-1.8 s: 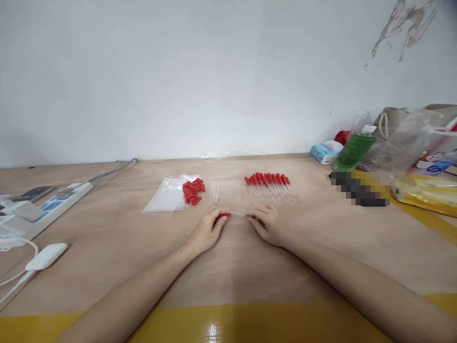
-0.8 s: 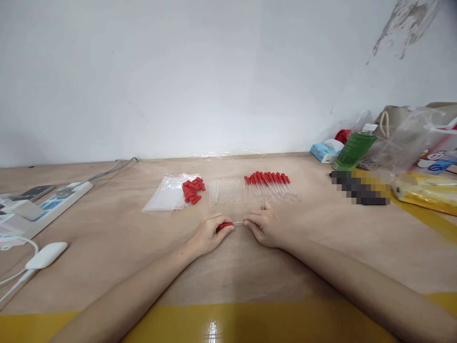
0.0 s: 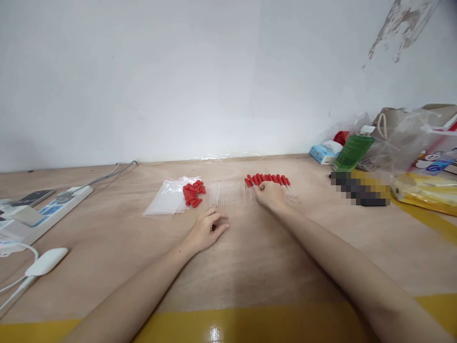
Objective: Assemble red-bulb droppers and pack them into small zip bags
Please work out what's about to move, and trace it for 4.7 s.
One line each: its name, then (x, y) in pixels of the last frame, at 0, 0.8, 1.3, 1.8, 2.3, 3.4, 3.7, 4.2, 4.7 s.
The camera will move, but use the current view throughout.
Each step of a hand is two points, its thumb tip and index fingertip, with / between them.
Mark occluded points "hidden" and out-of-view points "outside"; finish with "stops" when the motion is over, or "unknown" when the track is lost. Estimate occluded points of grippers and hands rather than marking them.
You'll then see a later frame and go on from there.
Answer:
red rubber bulb: hidden hidden hidden hidden hidden (223, 209) (231, 227) (233, 221) (230, 228)
clear glass dropper tube: hidden hidden (249, 194) (258, 207) (258, 209) (261, 204) (257, 210) (248, 221) (247, 225)
left hand: (228, 225)/(229, 219) (213, 210)/(211, 209) (197, 204)/(198, 204) (195, 202)/(197, 203) (196, 203)/(198, 204) (214, 214)/(220, 210) (232, 229)/(230, 226) (235, 222)/(239, 221) (237, 230)/(240, 231)
right hand: (257, 186)/(259, 194) (247, 191)/(250, 196) (252, 195)/(255, 198) (264, 212)/(266, 216) (265, 213)/(265, 215) (266, 210)/(260, 203) (263, 215)/(258, 214) (257, 225)/(254, 225) (255, 224)/(249, 226)

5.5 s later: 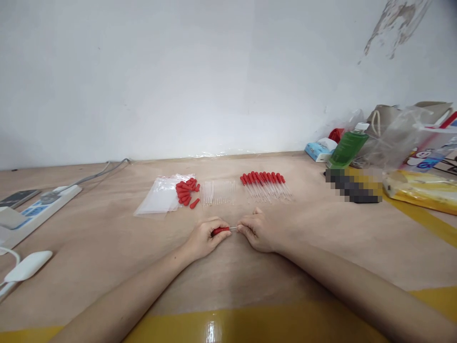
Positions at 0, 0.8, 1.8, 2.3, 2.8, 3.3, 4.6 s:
red rubber bulb: (222, 230) (274, 184) (275, 184) hidden hidden hidden hidden
red rubber bulb: (195, 203) (195, 203) (195, 203) (194, 202) (198, 201) (224, 218) (224, 231)
clear glass dropper tube: hidden hidden hidden hidden (233, 185) (246, 213) (238, 231)
left hand: (229, 231)/(232, 231) (226, 228)/(228, 224) (225, 226)/(227, 223) (198, 204)/(193, 202) (199, 205)/(201, 200) (227, 222)/(231, 218) (232, 234)/(233, 234)
right hand: (240, 227)/(241, 235) (267, 183)/(272, 193) (273, 185)/(272, 190) (238, 188)/(240, 192) (235, 186)/(237, 189) (256, 218)/(247, 214) (244, 229)/(239, 232)

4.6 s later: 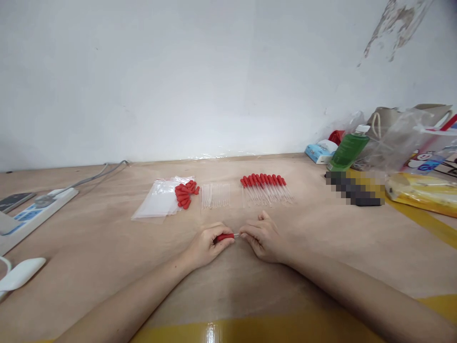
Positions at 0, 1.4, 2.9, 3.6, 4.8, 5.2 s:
red rubber bulb: (225, 236) (239, 183) stops
clear glass dropper tube: (240, 235) hidden (239, 196) stops
red rubber bulb: hidden (183, 199) (221, 227) (224, 228) (228, 242) (232, 226)
clear glass dropper tube: hidden hidden (245, 204) (241, 227) (244, 239) (247, 230)
left hand: (233, 238)/(235, 238) (188, 198)/(187, 195) (223, 234)/(225, 225) (228, 232)/(231, 226) (236, 244)/(238, 244) (225, 232)/(227, 217)
right hand: (246, 233)/(240, 237) (240, 192)/(245, 198) (254, 211)/(247, 208) (251, 232)/(247, 231) (249, 238)/(249, 244) (255, 230)/(246, 230)

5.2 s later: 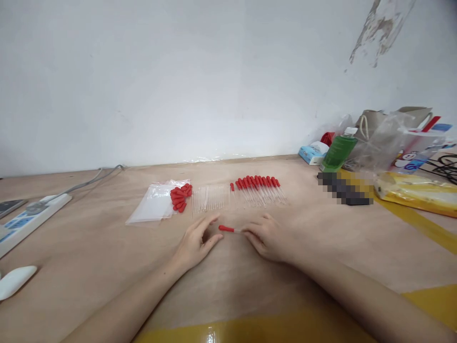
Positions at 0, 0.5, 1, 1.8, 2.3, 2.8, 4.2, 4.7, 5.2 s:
red rubber bulb: (226, 229) (246, 197) hidden hidden hidden hidden hidden hidden hidden
clear glass dropper tube: hidden hidden hidden hidden (246, 211) (240, 214) (237, 230) (236, 234) (234, 235)
left hand: (220, 234)/(222, 219) (218, 234)/(224, 224) (219, 234)/(224, 224) (195, 205)/(196, 205) (188, 184)/(184, 185) unknown
right hand: (249, 231)/(241, 232) (243, 197)/(247, 207) (238, 193)/(241, 198) (235, 197)/(238, 199) (254, 218)/(245, 211) (252, 219)/(246, 218) (245, 229)/(241, 230) (244, 232)/(246, 238) (238, 233)/(244, 242)

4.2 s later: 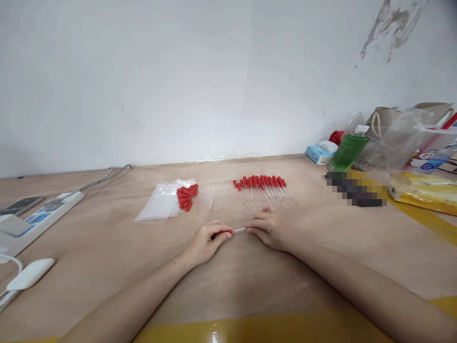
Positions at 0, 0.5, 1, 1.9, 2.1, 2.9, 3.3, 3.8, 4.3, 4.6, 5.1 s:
red rubber bulb: (226, 232) (224, 237) (224, 237) (247, 188) hidden hidden hidden hidden hidden hidden hidden
red rubber bulb: hidden hidden hidden hidden hidden hidden hidden (201, 200) (219, 220) (220, 221) (220, 227)
clear glass dropper tube: hidden hidden hidden hidden hidden (230, 190) (246, 199) (241, 203) (234, 218) (235, 220) (235, 224)
left hand: (231, 234)/(236, 234) (234, 237)/(236, 239) (233, 237)/(236, 239) (226, 233)/(231, 231) (226, 233)/(231, 231) (193, 195)/(192, 191) (193, 192)/(192, 194) (205, 202)/(203, 199) (226, 223)/(225, 224) (225, 225)/(225, 221) (226, 230)/(229, 230)
right hand: (250, 229)/(246, 229) (249, 231)/(252, 238) (244, 232)/(250, 241) (244, 188)/(246, 195) (242, 189)/(247, 196) (229, 192)/(233, 197) (250, 203)/(252, 207) (250, 210)/(247, 209) (243, 221)/(239, 221) (243, 222)/(240, 224) (243, 222)/(240, 226)

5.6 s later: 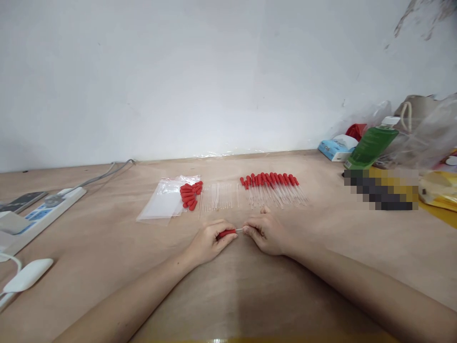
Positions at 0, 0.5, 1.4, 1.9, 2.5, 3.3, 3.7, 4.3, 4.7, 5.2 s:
red rubber bulb: (227, 232) (236, 213) (247, 187) hidden hidden hidden hidden hidden hidden hidden
clear glass dropper tube: (242, 230) (251, 218) hidden hidden hidden hidden hidden hidden hidden hidden
red rubber bulb: hidden hidden hidden hidden hidden (226, 220) (225, 222) (225, 232) (224, 236) (224, 236)
clear glass dropper tube: hidden hidden hidden hidden (263, 209) (243, 217) (241, 222) (242, 228) (240, 233) (241, 234)
left hand: (236, 234)/(239, 235) (233, 229)/(234, 210) (230, 231)/(235, 227) (201, 183)/(199, 184) (204, 182)/(205, 180) (229, 226)/(229, 217) (230, 227)/(230, 223) (232, 233)/(235, 234) (233, 238)/(235, 238) (232, 238)/(234, 238)
right hand: (246, 228)/(250, 237) (257, 217)/(257, 225) (244, 187)/(247, 190) (240, 192)/(242, 194) (271, 215)/(263, 205) (252, 222)/(248, 220) (249, 227)/(245, 227) (252, 226)/(245, 229) (247, 231)/(244, 234) (246, 233)/(244, 237)

